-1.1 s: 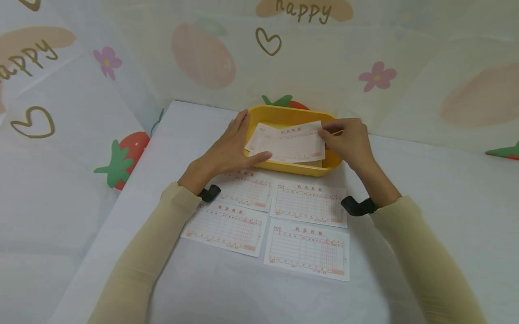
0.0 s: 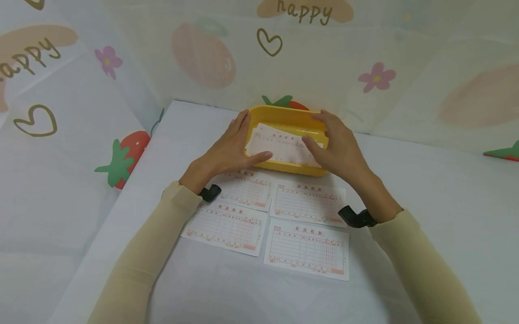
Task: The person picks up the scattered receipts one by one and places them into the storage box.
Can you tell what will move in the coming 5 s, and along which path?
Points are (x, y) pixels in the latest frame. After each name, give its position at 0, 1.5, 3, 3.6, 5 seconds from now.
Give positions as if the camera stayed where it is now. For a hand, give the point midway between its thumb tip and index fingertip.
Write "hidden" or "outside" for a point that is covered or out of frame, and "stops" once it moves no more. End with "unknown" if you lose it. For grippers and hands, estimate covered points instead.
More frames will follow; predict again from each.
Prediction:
white receipt with red print: (309, 202) (309, 202) (309, 202) (309, 202) (325, 186)
right hand: (302, 131) (336, 182) (326, 200) (329, 198) (350, 184)

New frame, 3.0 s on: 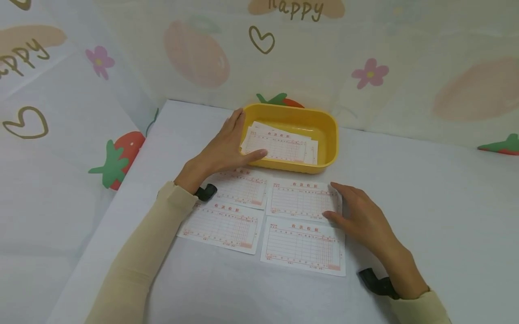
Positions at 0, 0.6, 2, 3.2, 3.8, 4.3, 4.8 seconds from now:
white receipt with red print: (304, 200) (304, 199) (320, 183) (295, 141) (284, 147) stops
right hand: (321, 197) (324, 196) (345, 181) (316, 134) (328, 127) (334, 152) (330, 190)

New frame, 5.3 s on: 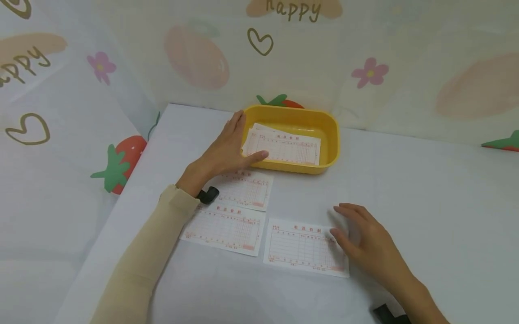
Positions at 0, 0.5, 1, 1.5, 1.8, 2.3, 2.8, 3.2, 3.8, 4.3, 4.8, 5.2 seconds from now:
white receipt with red print: (307, 247) (307, 247) (307, 247) (307, 247) (307, 247) (305, 248) (319, 241) (327, 230) (334, 209) (337, 170) (318, 143) (293, 140)
right hand: (325, 217) (320, 231) (319, 236) (323, 239) (324, 239) (326, 239) (338, 232) (350, 226) (360, 199) (365, 168) (342, 141) (317, 133)

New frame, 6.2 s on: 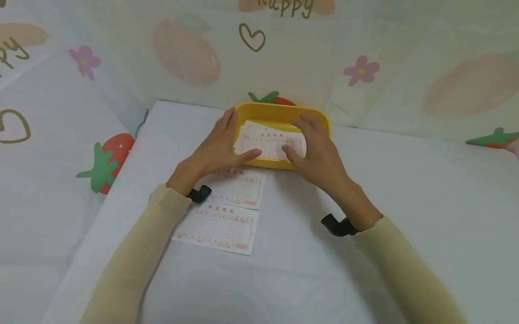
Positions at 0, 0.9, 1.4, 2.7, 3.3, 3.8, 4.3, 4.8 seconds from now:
white receipt with red print: (215, 229) (215, 229) (215, 229) (226, 236) (247, 216) (283, 166) (299, 133) (277, 136)
right hand: (283, 137) (247, 207) (240, 222) (251, 220) (277, 201) (310, 162) (323, 130) (299, 127)

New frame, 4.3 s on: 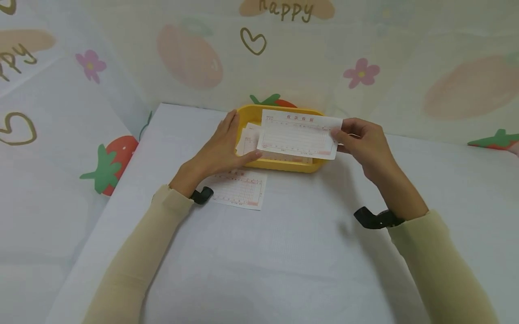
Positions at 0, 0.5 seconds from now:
white receipt with red print: (299, 134) (278, 137)
right hand: (323, 131) (300, 129)

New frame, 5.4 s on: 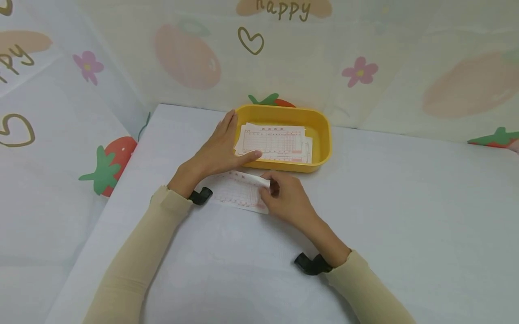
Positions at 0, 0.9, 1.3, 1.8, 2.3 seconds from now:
white receipt with red print: (239, 192) (270, 184) (294, 165) (299, 135) (292, 138)
right hand: (258, 186) (291, 171) (318, 153) (322, 126) (313, 128)

